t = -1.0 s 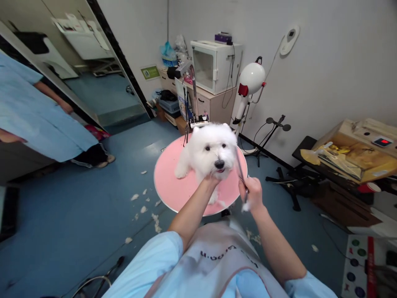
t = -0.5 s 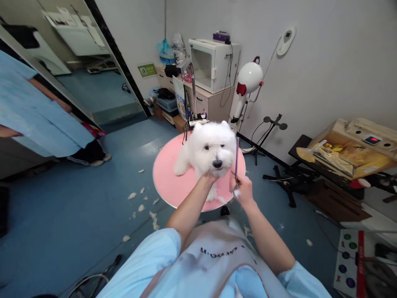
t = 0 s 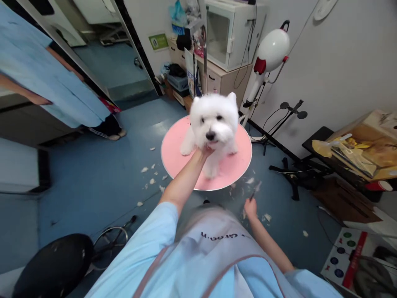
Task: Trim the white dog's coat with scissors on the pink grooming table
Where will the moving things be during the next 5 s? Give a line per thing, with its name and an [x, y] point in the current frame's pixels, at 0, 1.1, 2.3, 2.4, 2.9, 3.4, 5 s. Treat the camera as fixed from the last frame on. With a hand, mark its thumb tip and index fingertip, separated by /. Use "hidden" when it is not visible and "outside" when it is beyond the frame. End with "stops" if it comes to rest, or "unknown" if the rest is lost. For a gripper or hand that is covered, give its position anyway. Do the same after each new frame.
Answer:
purple metal grooming comb: [255, 191] [236, 185] [140, 245] [136, 221] [103, 170] [88, 171] outside
silver grooming scissors: hidden [242, 191] [154, 226] [153, 212] [117, 188] hidden outside
right hand: [246, 198]/[243, 199] [236, 192]/[239, 199] [156, 249]/[162, 230] [155, 235]/[158, 223] [108, 187]/[116, 186] [70, 178]/[70, 187] outside

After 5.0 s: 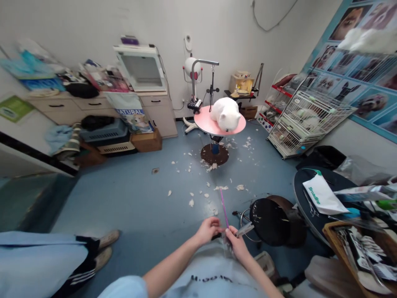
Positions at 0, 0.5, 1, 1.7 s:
purple metal grooming comb: [224, 210] [225, 192] [234, 166] [235, 162]
silver grooming scissors: [243, 230] [241, 199] [239, 180] [237, 162]
right hand: [227, 229]/[227, 237] [226, 198]/[224, 204] [232, 177]/[230, 179] [232, 164]/[234, 164]

